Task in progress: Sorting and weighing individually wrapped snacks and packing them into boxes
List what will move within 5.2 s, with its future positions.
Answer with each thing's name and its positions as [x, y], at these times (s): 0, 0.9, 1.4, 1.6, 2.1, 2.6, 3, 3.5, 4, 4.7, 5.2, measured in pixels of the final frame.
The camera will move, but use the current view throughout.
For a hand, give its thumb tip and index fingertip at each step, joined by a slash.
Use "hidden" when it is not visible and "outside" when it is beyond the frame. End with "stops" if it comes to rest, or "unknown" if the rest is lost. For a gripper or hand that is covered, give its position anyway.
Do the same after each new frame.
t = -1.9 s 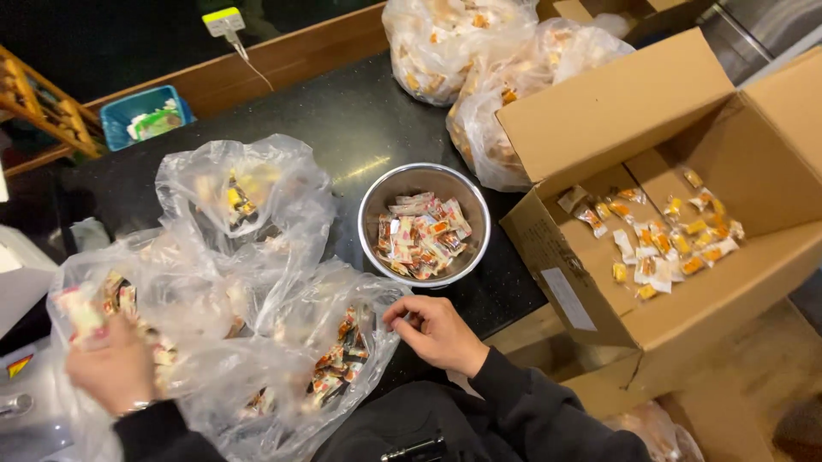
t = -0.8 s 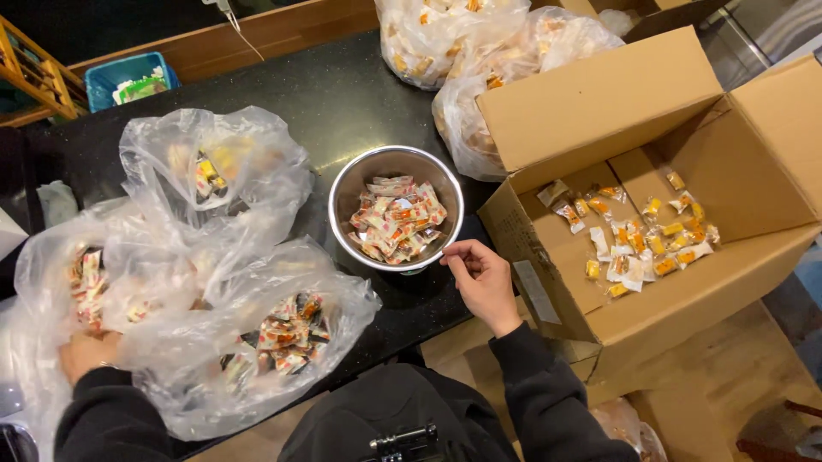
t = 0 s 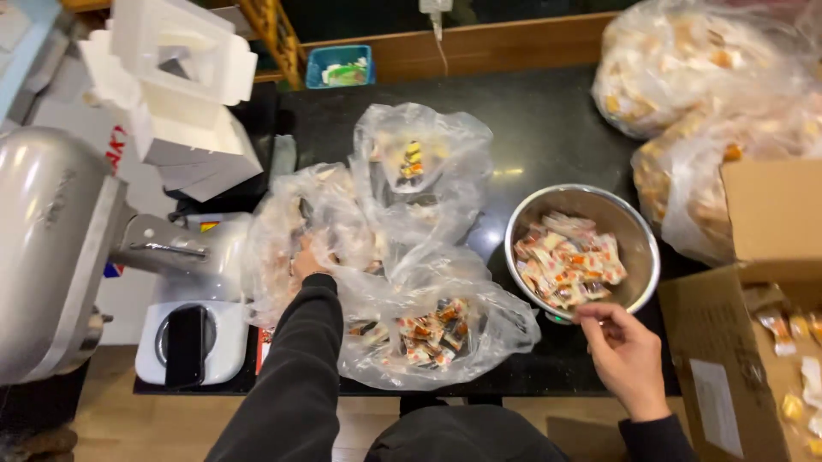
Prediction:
clear plastic bag: [420, 167] [420, 167] [420, 167] [420, 167] [420, 167] [432, 164] [447, 155] [454, 139] [609, 171] [579, 182] [605, 194]
handful of wrapped snacks: hidden hidden [243, 240] [261, 256] [535, 281] hidden hidden hidden hidden hidden hidden
left hand: [332, 257]/[306, 236] [255, 222]/[250, 208] [253, 240]/[244, 224] [270, 242]/[260, 234] [554, 273]/[544, 273] [311, 248]/[295, 247] [403, 155]/[358, 123] [410, 76]/[411, 71] [525, 30]/[529, 52] [553, 142]/[536, 118] [715, 78]/[711, 63]
right hand: [587, 317]/[579, 315] [612, 291]/[603, 287] [590, 266]/[582, 263] [535, 251]/[531, 241] [452, 172]/[446, 162] [411, 170]/[423, 153] [420, 173]/[432, 146] [485, 70]/[492, 70] [689, 77]/[748, 10] [670, 105]/[692, 89] [624, 162]/[636, 108]

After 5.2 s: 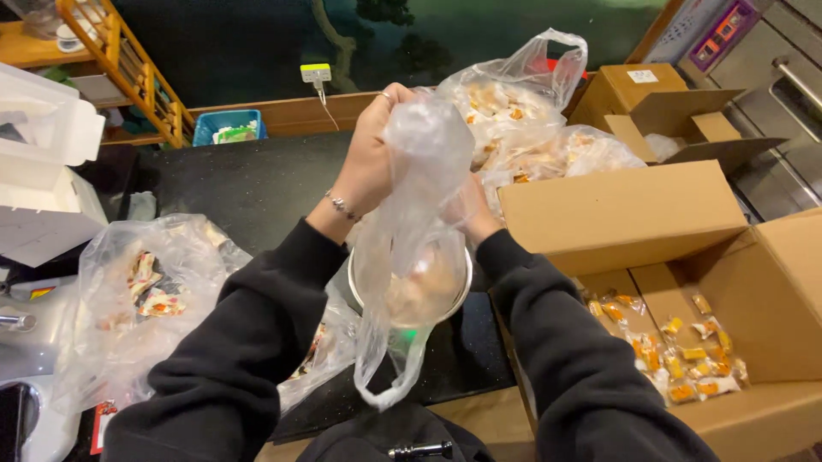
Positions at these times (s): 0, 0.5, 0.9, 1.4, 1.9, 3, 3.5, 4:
clear plastic bag: [414, 218] [401, 230] [408, 213] [440, 216] [447, 209] [342, 120] [365, 133] [382, 154]
left hand: [423, 125]/[415, 116] [384, 212]/[385, 154] [406, 138]/[394, 132] [393, 216]/[388, 179] [412, 187]/[396, 146] [265, 117]/[252, 107] [315, 148]/[297, 125] [341, 154]/[323, 140]
right hand: [424, 192]/[426, 151] [407, 192]/[414, 154] [420, 197]/[432, 160] [425, 203]/[443, 168] [452, 193]/[473, 163] [377, 241]/[383, 236] [425, 205]/[409, 202] [459, 199]/[459, 186]

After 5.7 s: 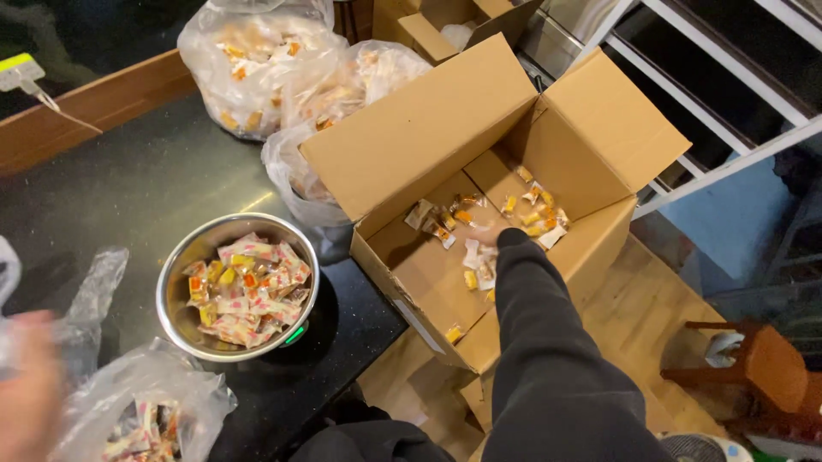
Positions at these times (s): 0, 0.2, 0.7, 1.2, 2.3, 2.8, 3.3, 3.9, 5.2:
large open cardboard box: [488, 212] [488, 212] [514, 209] [566, 178] [527, 227] [511, 206] [518, 215] [508, 206] [509, 214]
clear plastic bag: [45, 327] outside stops
handful of yellow wrapped snacks: hidden hidden hidden hidden hidden hidden [405, 261] [306, 239] hidden
left hand: [111, 296]/[20, 289] [369, 313]/[326, 286] [450, 308]/[439, 292] [438, 265]/[429, 256] [413, 258]/[404, 273] [393, 269]/[389, 280] [399, 257]/[390, 279] [402, 265]/[394, 287] [403, 264]/[394, 297]
right hand: [465, 235]/[482, 226] [470, 215]/[505, 205] [566, 282]/[568, 274] [581, 282]/[594, 272] [496, 313]/[492, 248] [415, 319]/[394, 274] [405, 287]/[396, 264] [295, 269]/[279, 240] [430, 317]/[405, 283]

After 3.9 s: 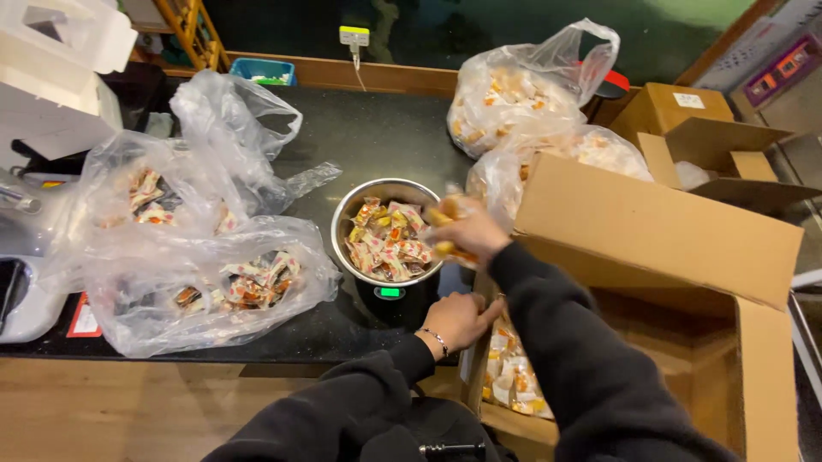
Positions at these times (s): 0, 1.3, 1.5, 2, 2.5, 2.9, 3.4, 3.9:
large open cardboard box: [636, 327] [632, 332] [632, 319] [640, 311] stops
handful of yellow wrapped snacks: hidden hidden hidden [549, 325] [451, 211] [423, 230] hidden hidden
left hand: [500, 305]/[479, 320] [502, 304]/[474, 325] [502, 299]/[474, 317] [408, 217]/[392, 200] [355, 181]/[361, 180] [379, 209]/[368, 206] [378, 210]/[376, 214] [391, 189]/[374, 192]
right hand: [424, 245]/[430, 218] [485, 378]/[486, 333] [484, 370]/[495, 327] [529, 357]/[534, 324] [424, 234]/[441, 206] [456, 235]/[464, 204] [516, 369]/[538, 327] [479, 328]/[481, 302]

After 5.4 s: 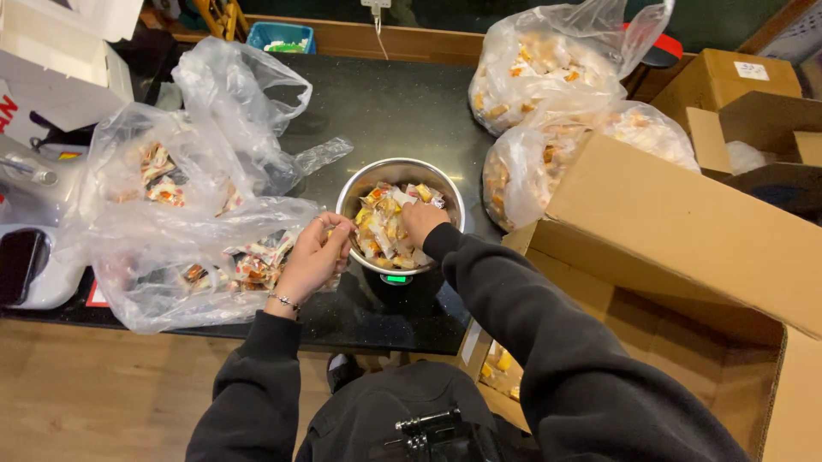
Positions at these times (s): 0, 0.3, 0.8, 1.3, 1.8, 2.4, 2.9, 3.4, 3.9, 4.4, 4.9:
large open cardboard box: [655, 321] [655, 321] [655, 321] [655, 321] [655, 321] [655, 321] [655, 321] [655, 321] [655, 321] [681, 339] [673, 300]
small bunch of yellow wrapped snacks: hidden hidden hidden hidden [516, 258] [545, 294] [436, 236] [444, 264] [482, 337] [502, 354] [504, 352]
left hand: [344, 224]/[351, 227] [340, 230]/[345, 231] [386, 230]/[366, 231] [403, 228]/[376, 224] [528, 260]/[499, 272] [566, 300]/[530, 295] [423, 227]/[437, 238] [443, 252]/[444, 262] [509, 351]/[470, 349] [516, 369]/[492, 382] [537, 354]/[526, 359]
right hand: [404, 241]/[412, 216] [418, 217]/[426, 200] [497, 265]/[517, 254] [492, 253]/[507, 248] [583, 281]/[595, 278] [588, 325]/[583, 323] [456, 241]/[457, 222] [454, 257]/[444, 247] [543, 317]/[550, 309] outside [645, 381]/[711, 419]

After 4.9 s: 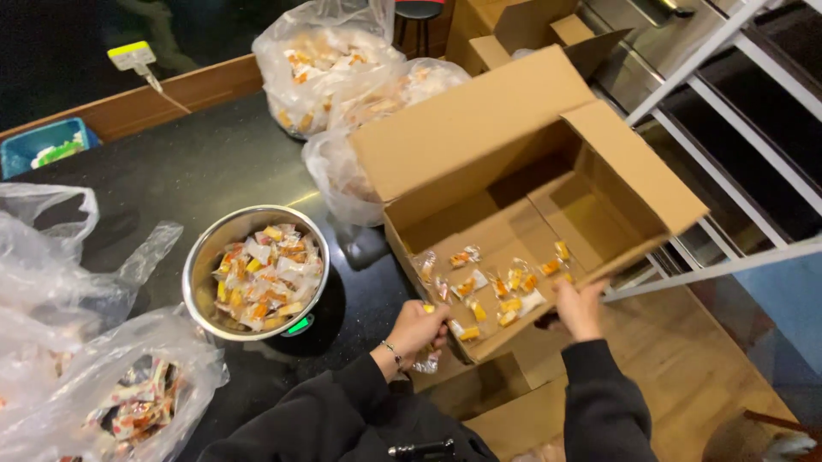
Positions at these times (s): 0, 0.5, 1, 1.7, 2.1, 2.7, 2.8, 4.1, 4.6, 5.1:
steel bowl: [256, 272] [256, 272] [256, 272] [256, 272] [256, 272] [256, 272] [256, 272] [256, 272] [285, 228] [311, 190]
large open cardboard box: [520, 212] [507, 204] [549, 283] [549, 283] [549, 283] [549, 283] [549, 283] hidden hidden hidden
white box with window lid: outside outside outside outside outside outside outside outside outside [184, 207]
small bunch of yellow wrapped snacks: [428, 331] [414, 325] [462, 452] outside hidden hidden hidden hidden hidden hidden
left hand: [453, 315]/[447, 325] [427, 278]/[424, 302] [489, 416]/[487, 425] outside outside outside [122, 457]/[110, 452] outside outside [165, 247]/[163, 234]
right hand: [538, 283]/[593, 280] [564, 266]/[578, 283] [535, 451]/[520, 444] outside outside outside outside/[359, 449] unknown

